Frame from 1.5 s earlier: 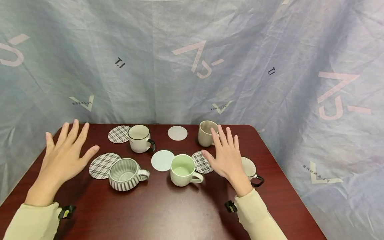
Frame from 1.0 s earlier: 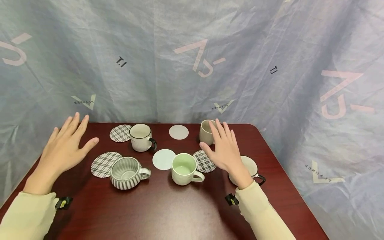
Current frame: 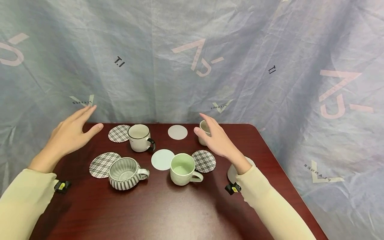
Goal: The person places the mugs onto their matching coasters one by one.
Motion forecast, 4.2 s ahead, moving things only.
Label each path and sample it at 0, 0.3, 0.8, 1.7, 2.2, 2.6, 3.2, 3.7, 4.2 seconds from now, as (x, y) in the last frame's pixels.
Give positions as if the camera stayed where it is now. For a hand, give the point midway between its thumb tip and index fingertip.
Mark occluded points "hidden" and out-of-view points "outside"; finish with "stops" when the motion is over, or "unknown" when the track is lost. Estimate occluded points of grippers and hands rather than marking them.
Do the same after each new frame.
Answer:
left hand: (100, 114) (103, 113) (107, 116) (113, 126) (116, 130) (116, 132) (113, 135) stops
right hand: (198, 121) (193, 119) (184, 120) (172, 125) (165, 129) (162, 130) (159, 132) (154, 132) (150, 133)

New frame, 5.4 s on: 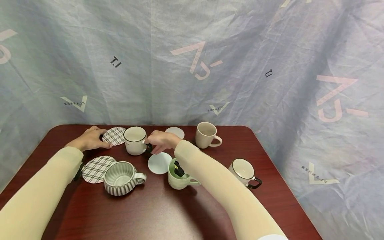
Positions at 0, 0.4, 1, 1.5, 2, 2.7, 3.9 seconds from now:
white mug with black rim and handle: (136, 141) (135, 141) (135, 140) (136, 140) (135, 135) (129, 127) (118, 128)
right hand: (146, 141) (146, 148) (144, 148) (146, 146) (145, 139) (138, 132) (126, 133)

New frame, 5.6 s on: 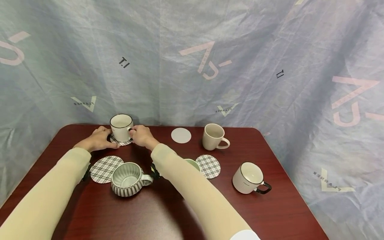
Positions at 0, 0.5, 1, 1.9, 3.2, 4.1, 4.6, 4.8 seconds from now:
left hand: (114, 139) (114, 138) (114, 139) (105, 141) (98, 152) (99, 162) (100, 166) (99, 167)
right hand: (130, 132) (136, 129) (144, 127) (151, 132) (157, 158) (153, 165) stops

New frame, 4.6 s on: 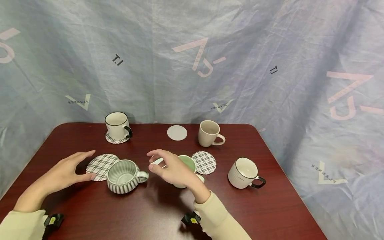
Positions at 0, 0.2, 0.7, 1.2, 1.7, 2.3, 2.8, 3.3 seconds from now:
right hand: (148, 162) (147, 163) (146, 163) (145, 165) (142, 168) (141, 172) stops

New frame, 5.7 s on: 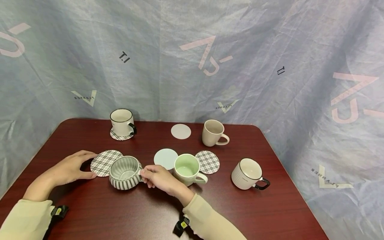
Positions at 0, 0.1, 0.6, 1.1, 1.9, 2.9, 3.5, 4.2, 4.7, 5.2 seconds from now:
gray and white ribbed mug: (125, 173) (125, 173) (124, 172) (124, 167) (114, 160) (108, 156) (105, 156) stops
right hand: (142, 177) (142, 177) (141, 177) (140, 173) (129, 165) (122, 161) (119, 161) stops

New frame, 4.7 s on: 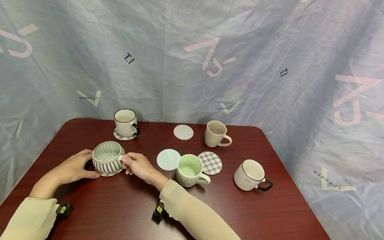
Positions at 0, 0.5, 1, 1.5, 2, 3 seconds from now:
left hand: (100, 166) (99, 166) (96, 163) (95, 158) (95, 151) unknown
right hand: (122, 162) (121, 162) (127, 157) (135, 151) (163, 141) unknown

